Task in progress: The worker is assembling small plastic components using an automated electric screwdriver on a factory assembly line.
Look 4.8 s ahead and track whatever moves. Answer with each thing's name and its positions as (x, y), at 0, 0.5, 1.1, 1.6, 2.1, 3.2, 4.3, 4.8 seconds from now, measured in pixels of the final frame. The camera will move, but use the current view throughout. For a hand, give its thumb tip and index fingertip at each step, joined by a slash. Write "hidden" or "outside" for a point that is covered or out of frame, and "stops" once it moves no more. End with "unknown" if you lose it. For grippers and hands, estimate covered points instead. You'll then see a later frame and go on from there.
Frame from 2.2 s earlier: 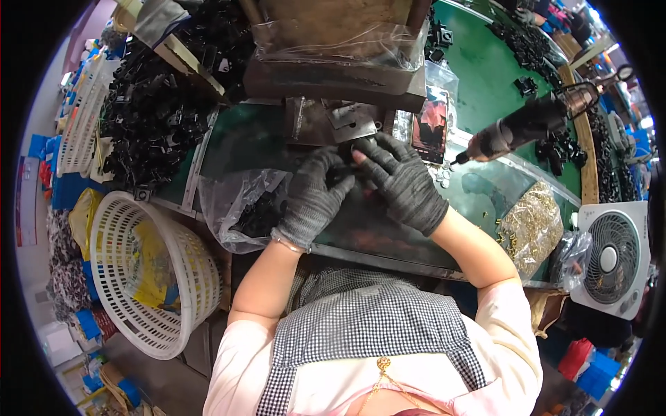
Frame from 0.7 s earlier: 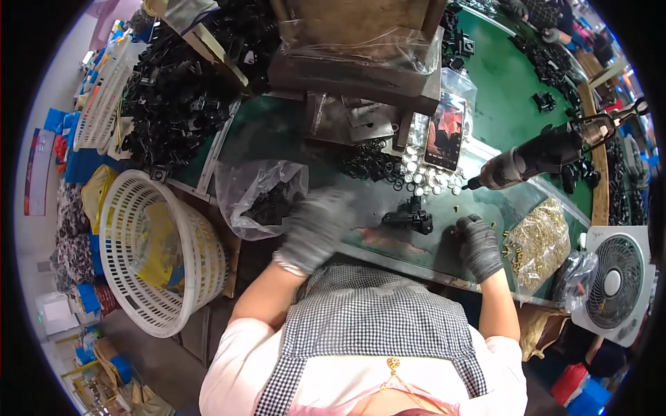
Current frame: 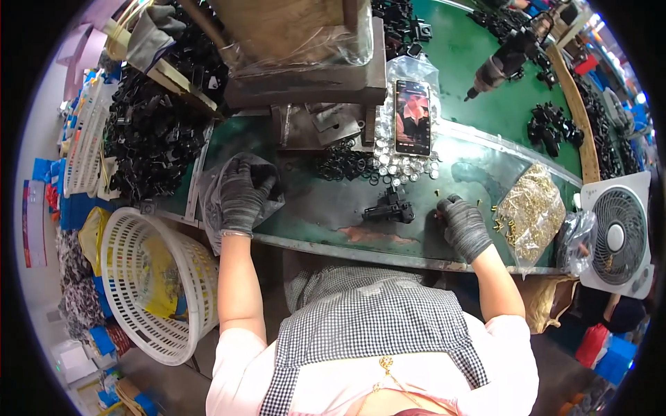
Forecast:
black electric screwdriver: (507, 58) (507, 58) (507, 58) (507, 58) (507, 58) (489, 142) (504, 106) (504, 106)
black plastic housing: (391, 209) (391, 209) (391, 209) (391, 209) (402, 212) (424, 208) hidden hidden
left hand: (274, 181)/(245, 156) (309, 204)/(300, 179) (314, 187)/(303, 170) (307, 172)/(302, 165) (400, 206)/(404, 193) (422, 206)/(432, 194) (171, 140)/(157, 138) (214, 159)/(210, 154)
right hand: (449, 221)/(442, 211) (451, 223)/(442, 212) (450, 226)/(441, 213) (449, 222)/(443, 211) (413, 212)/(413, 207) (445, 167)/(450, 142) (477, 162)/(482, 139) (427, 184)/(424, 179)

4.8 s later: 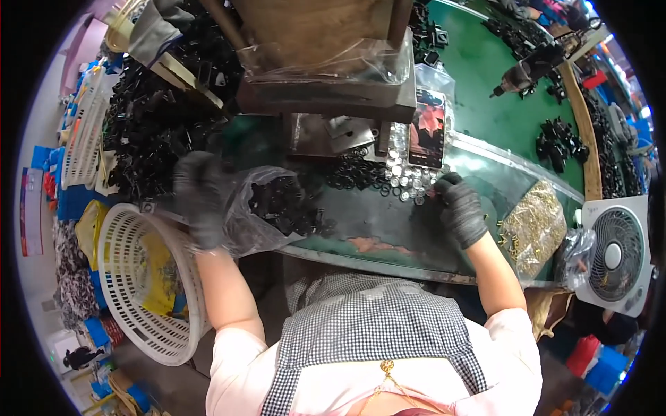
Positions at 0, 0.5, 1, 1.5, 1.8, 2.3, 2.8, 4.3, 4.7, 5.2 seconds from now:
black electric screwdriver: (533, 69) (533, 69) (533, 69) (533, 69) (533, 69) (533, 69) (533, 69) (498, 148) (488, 146) (514, 153)
black plastic housing: (203, 172) (368, 207) (347, 180) (339, 129) (335, 127) (397, 208) (394, 219) (429, 215) stops
left hand: (219, 163)/(214, 157) (365, 223)/(361, 206) (355, 195)/(346, 179) (347, 138)/(336, 125) (340, 131)/(327, 123) (390, 207)/(395, 197) (315, 195)/(311, 181) (429, 210)/(438, 198) (429, 209)/(437, 196) (290, 121)/(270, 110)
right hand: (435, 196)/(433, 191) (391, 190)/(389, 183) (371, 194)/(358, 168) (366, 168)/(358, 119) (413, 186)/(406, 149) (452, 232)/(446, 217) (459, 236)/(449, 225) (473, 168)/(470, 144) (460, 168)/(460, 152) (442, 209)/(441, 185)

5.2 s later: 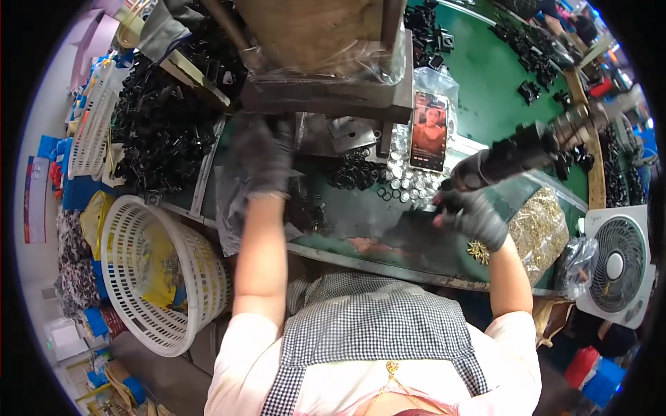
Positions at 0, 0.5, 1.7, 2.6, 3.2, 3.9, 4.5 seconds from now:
black electric screwdriver: (515, 155) (515, 155) (515, 155) (515, 155) (515, 155) (515, 155) (523, 92)
black plastic housing: (260, 133) (269, 163) (340, 131) (365, 171) (399, 223) (413, 225) (430, 215)
left hand: (290, 120)/(271, 108) (284, 163)/(273, 152) (346, 143)/(334, 128) (369, 182)/(367, 169) (309, 178)/(302, 170) (415, 228)/(418, 211) (433, 213)/(439, 200)
right hand: (441, 210)/(440, 186) (407, 202)/(407, 193) (374, 181)/(356, 139) (481, 268)/(494, 253) (456, 233)/(459, 226) (420, 228)/(424, 222) (505, 97)/(510, 85)

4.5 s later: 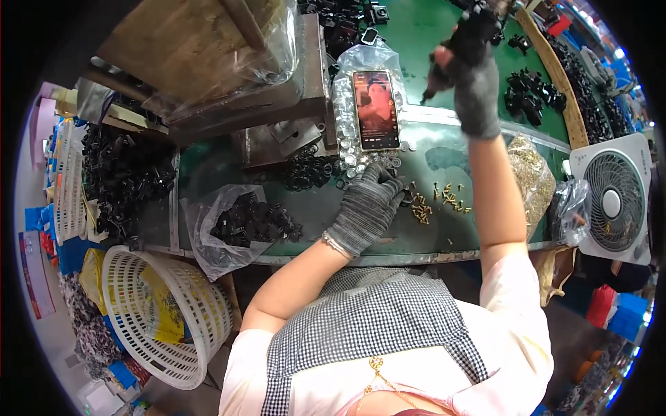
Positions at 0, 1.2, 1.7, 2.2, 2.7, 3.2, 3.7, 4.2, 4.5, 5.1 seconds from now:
black electric screwdriver: (466, 44) (458, 121) (446, 118) (477, 90) stops
black plastic housing: hidden hidden hidden hidden (213, 181) (328, 213) (333, 208) (300, 188) (284, 136) (291, 128)
left hand: (400, 193)/(403, 179) (402, 194)/(405, 181) (403, 193)/(404, 174) (175, 172)/(165, 161) (224, 180)/(210, 165) (317, 225)/(309, 210) (330, 228)/(319, 211) (313, 198)/(300, 181) (296, 141)/(281, 131) (284, 128)/(271, 124)
right hand: (443, 54)/(449, 41) (430, 148)/(421, 121) (425, 147)/(414, 118) (452, 137)/(451, 115) (368, 176)/(356, 167) (358, 188)/(353, 181) (345, 187)/(342, 179) (321, 195)/(304, 168) (319, 173)/(297, 124) (425, 214)/(416, 200)

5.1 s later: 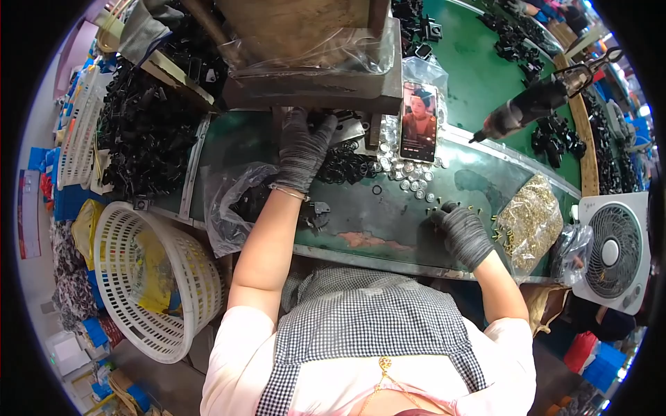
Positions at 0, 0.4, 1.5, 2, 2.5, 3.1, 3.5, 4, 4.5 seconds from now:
black electric screwdriver: (529, 106) (529, 106) (529, 106) (506, 120) (486, 150) (513, 158) stops
black plastic housing: (335, 121) (414, 218) (412, 220) (428, 212) (427, 213) (419, 205) hidden hidden hidden
black plastic housing: hidden hidden hidden hidden hidden hidden hidden (217, 155) (354, 218)
left hand: (328, 119)/(315, 112) (404, 219)/(406, 208) (409, 219)/(413, 208) (423, 209)/(431, 197) (422, 211)/(430, 200) (402, 205)/(399, 173) (188, 170)/(167, 158) (221, 168)/(205, 158) (351, 233)/(342, 212)
right hand: (442, 230)/(435, 215) (447, 225)/(443, 213) (418, 219)/(414, 212) (491, 140)/(501, 116) (461, 174)/(455, 151) (420, 221)/(424, 194) (491, 148)/(493, 135) (441, 173)/(439, 165) (431, 177)/(427, 165)

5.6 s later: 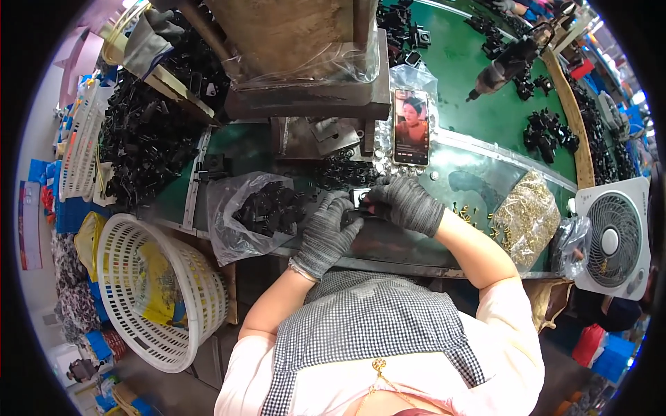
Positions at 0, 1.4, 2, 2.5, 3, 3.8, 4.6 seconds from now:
black electric screwdriver: (508, 64) (508, 64) (508, 64) (508, 64) (500, 143) (472, 148) (513, 74)
black plastic housing: (359, 202) (339, 135) (381, 219) (394, 218) (414, 214) (413, 215) hidden
left hand: (357, 222)/(349, 206) (338, 147)/(330, 138) (320, 188)/(307, 174) (390, 224)/(387, 213) (410, 209)/(415, 196) (412, 212)/(416, 196) (242, 178)/(236, 167)
right hand: (374, 208)/(369, 199) (442, 237)/(437, 224) (442, 228)/(436, 219) (400, 217)/(395, 208) (477, 150)/(487, 125) (446, 174)/(442, 147) (428, 212)/(422, 199)

